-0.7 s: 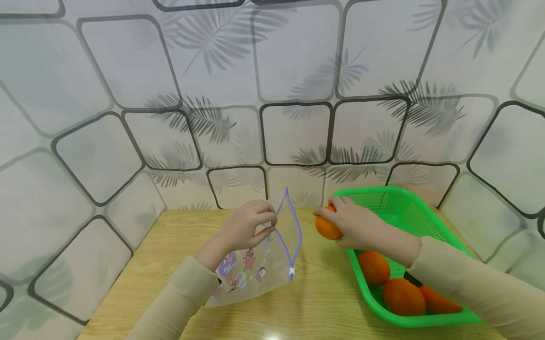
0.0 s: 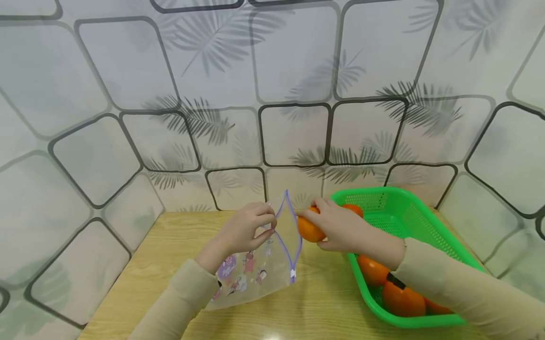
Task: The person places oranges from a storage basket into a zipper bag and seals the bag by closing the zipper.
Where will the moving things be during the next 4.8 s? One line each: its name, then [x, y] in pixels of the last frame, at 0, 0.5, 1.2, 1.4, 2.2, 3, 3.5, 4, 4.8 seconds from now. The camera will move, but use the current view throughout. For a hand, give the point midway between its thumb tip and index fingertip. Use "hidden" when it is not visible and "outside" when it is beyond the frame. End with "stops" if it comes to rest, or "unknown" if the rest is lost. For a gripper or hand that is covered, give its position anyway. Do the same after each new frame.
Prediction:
clear zipper bag with purple zipper and cartoon prints: [259, 263] [259, 262] [262, 260] [263, 260] [265, 258] [269, 257] stops
orange: [312, 226] [305, 228] [301, 229] [300, 229] [301, 232] [255, 256] stops
right hand: [308, 228] [303, 228] [298, 230] [298, 229] [299, 233] [306, 228] [317, 226] [330, 221] [342, 215]

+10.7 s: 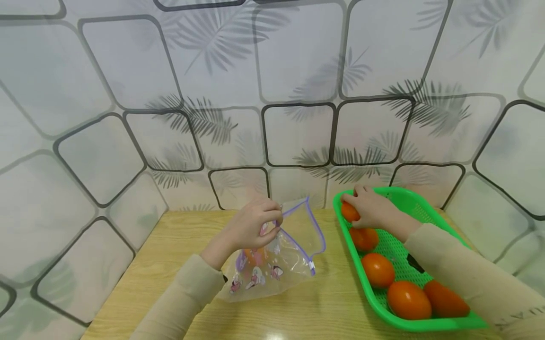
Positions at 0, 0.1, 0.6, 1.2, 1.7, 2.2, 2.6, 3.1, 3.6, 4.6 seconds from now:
orange: [353, 211] [352, 211] [352, 213] [351, 215] [347, 216] [341, 217] [333, 220] [323, 222] [314, 225] [307, 230]
right hand: [347, 212] [347, 212] [347, 215] [347, 218] [343, 219] [337, 220] [329, 224] [317, 228] [309, 233] [304, 236]

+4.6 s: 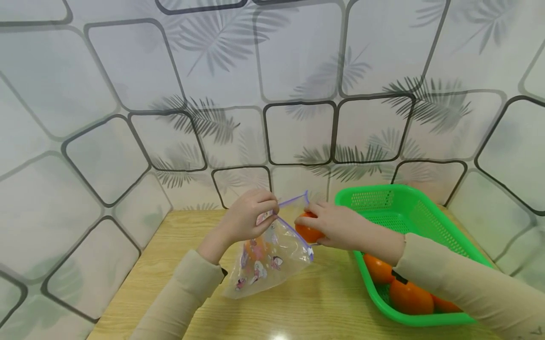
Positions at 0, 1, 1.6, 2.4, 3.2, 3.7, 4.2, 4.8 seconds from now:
orange: [309, 227] [278, 250] [277, 250] [271, 253] stops
right hand: [306, 233] [312, 231] [326, 229] [340, 229] [352, 229] [356, 230] [357, 233] [359, 235]

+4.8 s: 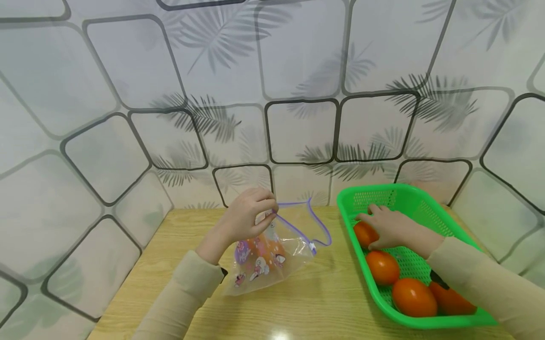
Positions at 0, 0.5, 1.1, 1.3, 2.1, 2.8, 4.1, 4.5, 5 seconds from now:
orange: [367, 234] [367, 234] [367, 234] [367, 234] [365, 235] [364, 234] [369, 224] [369, 223] [367, 219]
right hand: [362, 235] [361, 235] [358, 236] [358, 237] [358, 235] [358, 234] [363, 225] [363, 223] [362, 221]

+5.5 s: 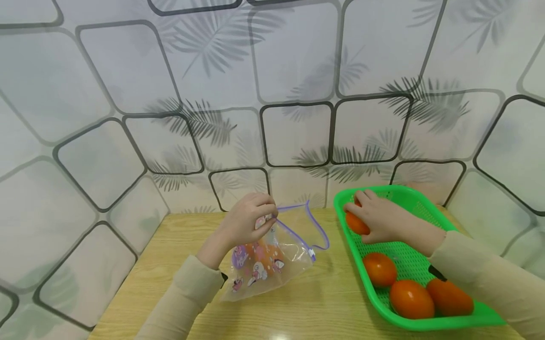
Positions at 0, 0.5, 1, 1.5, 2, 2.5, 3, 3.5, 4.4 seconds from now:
orange: [359, 222] [354, 224] [347, 226] [340, 226] [334, 225] [325, 224] [315, 222] [313, 225] [310, 229]
right hand: [354, 221] [348, 225] [342, 226] [335, 227] [330, 229] [319, 227] [308, 226] [306, 231] [306, 234]

